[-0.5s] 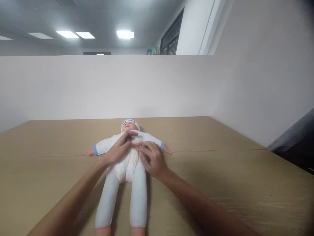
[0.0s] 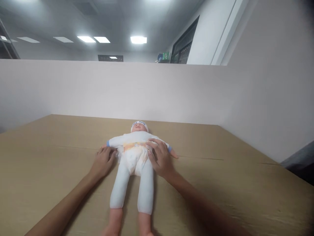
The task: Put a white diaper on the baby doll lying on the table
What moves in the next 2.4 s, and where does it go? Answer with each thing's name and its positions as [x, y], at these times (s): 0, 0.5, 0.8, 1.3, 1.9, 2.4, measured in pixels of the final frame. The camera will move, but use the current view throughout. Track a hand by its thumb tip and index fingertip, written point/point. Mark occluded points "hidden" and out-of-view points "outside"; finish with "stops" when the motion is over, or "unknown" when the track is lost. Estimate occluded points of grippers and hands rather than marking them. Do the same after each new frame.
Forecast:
left hand: [116, 152]/[116, 153] [116, 154]/[113, 156] [116, 150]/[114, 148] [124, 145]/[122, 142] [130, 145]/[126, 141] [131, 144]/[129, 142]
right hand: [150, 151]/[146, 145] [120, 151]/[125, 146] [120, 147]/[124, 144] [125, 144]/[122, 142] [124, 134]/[122, 138] [125, 131]/[122, 137]

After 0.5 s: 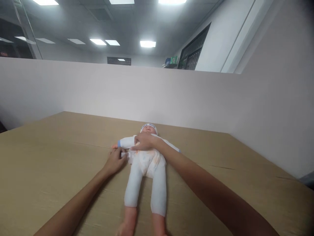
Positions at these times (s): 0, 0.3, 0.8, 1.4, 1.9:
left hand: [127, 154]/[124, 155] [128, 150]/[125, 147] [137, 145]/[134, 142] [142, 146]/[138, 141] [143, 145]/[141, 143]
right hand: [131, 151]/[137, 146] [132, 147]/[135, 145] [136, 145]/[133, 142] [136, 135]/[133, 139] [137, 131]/[133, 138]

